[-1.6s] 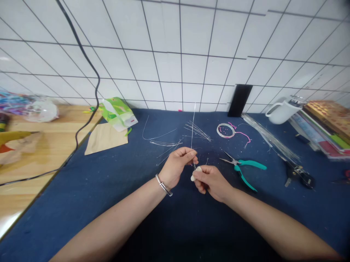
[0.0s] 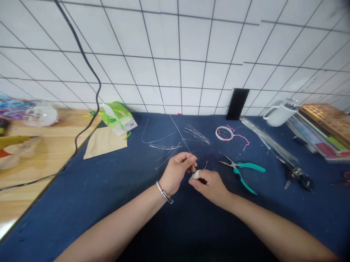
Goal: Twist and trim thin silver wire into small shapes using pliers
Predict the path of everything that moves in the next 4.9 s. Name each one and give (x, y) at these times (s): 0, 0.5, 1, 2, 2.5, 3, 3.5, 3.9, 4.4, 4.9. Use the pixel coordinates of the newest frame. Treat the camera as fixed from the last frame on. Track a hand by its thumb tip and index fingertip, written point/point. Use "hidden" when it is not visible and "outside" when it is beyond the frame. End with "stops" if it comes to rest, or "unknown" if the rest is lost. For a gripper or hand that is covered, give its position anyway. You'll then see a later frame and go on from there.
teal-handled pliers: (236, 167) (237, 170) (243, 172) (228, 181) (222, 189) stops
long straight silver wire: (182, 138) (189, 142) (198, 145) (208, 149) (213, 151) (214, 152) (215, 152) (215, 153) (217, 154) (227, 151)
short twisted silver wire piece: (193, 172) (194, 177) (199, 189) (199, 194) (197, 205) (195, 207) (195, 205) (195, 206) (193, 202) (194, 201)
left hand: (196, 158)/(197, 161) (199, 162)/(200, 165) (207, 173)/(207, 177) (213, 182)/(213, 183) (214, 187)/(210, 192) (213, 189)/(210, 193) (213, 189)/(210, 194) (214, 190)/(210, 195) (212, 189)/(210, 193) (213, 189)/(210, 191)
right hand: (192, 181)/(192, 185) (235, 183)/(239, 164) (246, 182)/(242, 169) (230, 190)/(223, 172) (224, 202)/(219, 194) (225, 201)/(222, 196) (224, 202)/(220, 196) (222, 200)/(220, 195) (222, 199)/(221, 193) (223, 201)/(224, 196)

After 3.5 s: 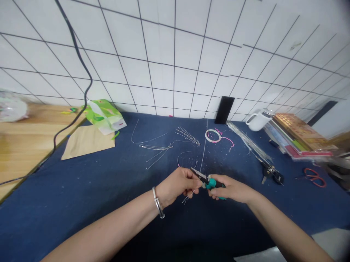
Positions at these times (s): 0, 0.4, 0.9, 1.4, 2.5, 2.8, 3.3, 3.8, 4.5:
teal-handled pliers: (210, 183) (209, 182) (209, 182) (209, 183) (254, 180) (246, 165) stops
long straight silver wire: (204, 151) (204, 153) (207, 153) (219, 150) stops
short twisted silver wire piece: (186, 197) (186, 198) (185, 196) (186, 195) (197, 187) (195, 182) (196, 177) (196, 174) (194, 168)
left hand: (203, 182)/(200, 187) (203, 184)/(200, 188) (202, 183)/(199, 186) (203, 183)/(200, 185) (205, 179)/(204, 181) (202, 173)/(202, 174) (196, 167)/(197, 167) (196, 166)/(197, 166) (191, 160)/(192, 162)
right hand: (212, 193)/(209, 189) (210, 193)/(208, 189) (210, 192)/(209, 187) (211, 194)/(211, 190) (258, 188)/(257, 177) (242, 167)/(247, 159) (199, 183)/(201, 184) (200, 180)/(200, 185) (196, 174)/(199, 181)

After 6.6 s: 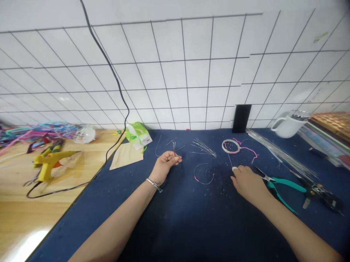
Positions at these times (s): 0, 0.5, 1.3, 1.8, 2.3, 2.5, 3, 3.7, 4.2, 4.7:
bundle of short silver wires: (174, 151) (174, 158) (173, 155) (198, 163) (200, 168) (200, 171) (191, 172) (181, 168) (192, 183) (186, 159)
left hand: (179, 157)/(177, 157) (179, 160)/(178, 161) (178, 158)/(176, 158) (200, 163)/(198, 163) (204, 171)/(203, 172) (201, 167)/(203, 165) (197, 164)/(200, 163) (190, 162)/(190, 165) (200, 174)/(202, 180) (185, 151)/(187, 152)
right hand: (234, 177)/(235, 174) (233, 176)/(234, 172) (234, 177)/(236, 175) (224, 175)/(223, 184) (210, 184)/(209, 191) (208, 188)/(207, 192) (213, 177)/(212, 182) (213, 162)/(212, 166) (205, 167)/(205, 170) (208, 166)/(205, 166)

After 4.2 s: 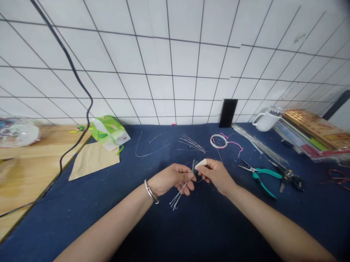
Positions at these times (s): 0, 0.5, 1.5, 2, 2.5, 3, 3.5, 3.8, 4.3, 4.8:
bundle of short silver wires: (184, 186) (174, 159) (192, 172) (195, 170) (193, 179) (195, 183) (192, 187) (198, 186) (197, 191) (193, 186)
left hand: (194, 175)/(195, 181) (173, 150)/(175, 151) (192, 173)/(193, 178) (195, 172)/(196, 179) (194, 182)/(198, 185) (196, 190)/(201, 189) (196, 193)/(199, 195) (199, 192)/(202, 192) (199, 196)/(202, 196) (195, 190)/(198, 190)
right hand: (199, 167)/(198, 169) (201, 165)/(197, 165) (201, 165)/(200, 167) (200, 166)/(197, 167) (201, 169)/(200, 172) (198, 173)/(196, 173) (195, 186)/(195, 188) (200, 179)/(198, 177) (203, 176)/(202, 181) (201, 172)/(199, 176)

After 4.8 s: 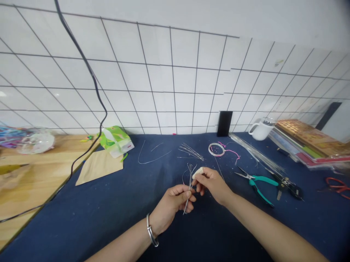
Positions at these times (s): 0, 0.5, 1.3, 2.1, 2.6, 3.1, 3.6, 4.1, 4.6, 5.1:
bundle of short silver wires: (189, 188) (192, 194) (169, 200) (181, 192) (182, 200) (186, 188) stops
left hand: (192, 192)/(194, 193) (194, 196)/(197, 198) (176, 205)/(176, 207) (184, 202)/(186, 204) (185, 198)/(190, 203) (184, 188)/(190, 194) (184, 188)/(187, 196) (186, 187)/(190, 194) (187, 189)/(190, 197) (187, 189)/(192, 192)
right hand: (197, 175)/(195, 180) (197, 175)/(195, 178) (173, 201)/(171, 202) (182, 186)/(181, 181) (187, 182)/(188, 182) (188, 181)/(189, 182) (188, 183)/(185, 181) (190, 177)/(189, 177) (186, 185)/(184, 183) (188, 178)/(187, 184)

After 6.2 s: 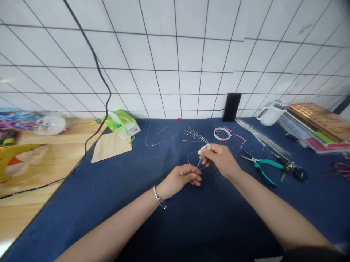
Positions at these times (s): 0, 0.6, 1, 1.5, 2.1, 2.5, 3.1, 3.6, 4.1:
teal-handled pliers: (257, 162) (257, 162) (257, 162) (257, 162) (260, 169) (271, 163) (267, 176) (264, 190) (231, 172)
bundle of short silver wires: (199, 164) (195, 163) (196, 164) (194, 160) (191, 157) (184, 153) (183, 160) (187, 164) (178, 152)
left hand: (197, 174)/(201, 174) (195, 167)/(198, 172) (194, 165)/(198, 171) (193, 166)/(196, 170) (189, 163)/(194, 163) (184, 160)/(188, 161) (184, 162)/(186, 167) (188, 167)/(190, 173) (179, 158)/(183, 162)
right hand: (203, 150)/(201, 155) (197, 157)/(200, 163) (197, 158)/(197, 163) (215, 167)/(211, 157) (261, 175)/(259, 161) (272, 169)/(264, 162) unknown

